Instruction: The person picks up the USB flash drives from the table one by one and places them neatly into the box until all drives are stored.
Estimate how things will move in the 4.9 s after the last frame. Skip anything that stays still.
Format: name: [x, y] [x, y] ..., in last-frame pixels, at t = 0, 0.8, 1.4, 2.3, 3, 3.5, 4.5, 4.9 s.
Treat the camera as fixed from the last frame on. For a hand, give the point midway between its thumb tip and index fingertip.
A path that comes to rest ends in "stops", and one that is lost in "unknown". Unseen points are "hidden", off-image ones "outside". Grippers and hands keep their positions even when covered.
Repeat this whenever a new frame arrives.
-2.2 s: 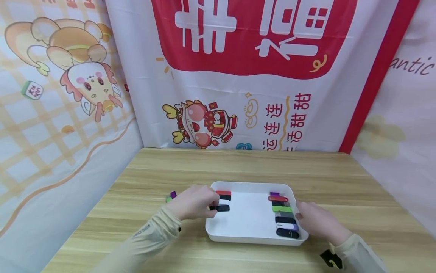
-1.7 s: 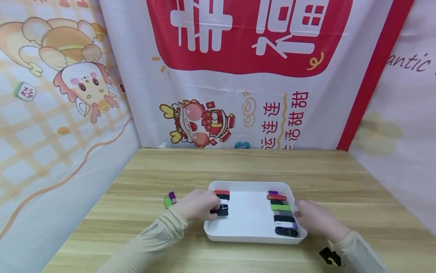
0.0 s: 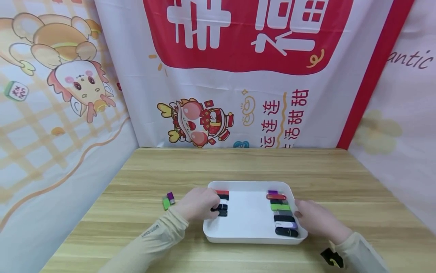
green USB flash drive: [166, 203] [166, 203] [167, 203] [170, 204] [170, 206] [172, 208] [202, 199] [215, 204]
left hand: [211, 211] [168, 197] [161, 198] [160, 204] [158, 207] [161, 209] [192, 202] [205, 207]

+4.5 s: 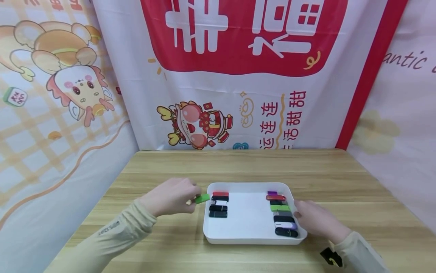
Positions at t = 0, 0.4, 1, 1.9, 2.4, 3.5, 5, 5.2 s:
green USB flash drive: [201, 199] [214, 204] [219, 210] [221, 212] [221, 217] [221, 220] stops
left hand: [191, 203] [205, 208] [208, 212] [210, 214] [209, 217] [211, 216] [174, 196] [172, 196]

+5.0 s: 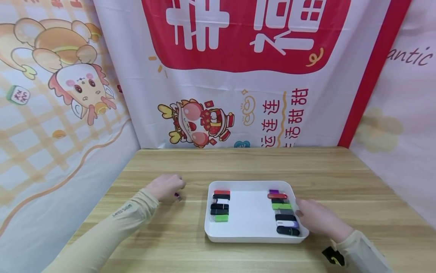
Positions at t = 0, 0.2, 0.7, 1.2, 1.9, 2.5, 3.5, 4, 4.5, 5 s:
purple USB flash drive: [178, 196] [177, 196] [178, 195] [182, 195] [181, 196] [188, 192] [216, 197] [218, 201] [222, 212] [221, 223]
left hand: [176, 195] [173, 195] [173, 195] [173, 194] [174, 197] [182, 196] [210, 200] [212, 204] [214, 215] [211, 222]

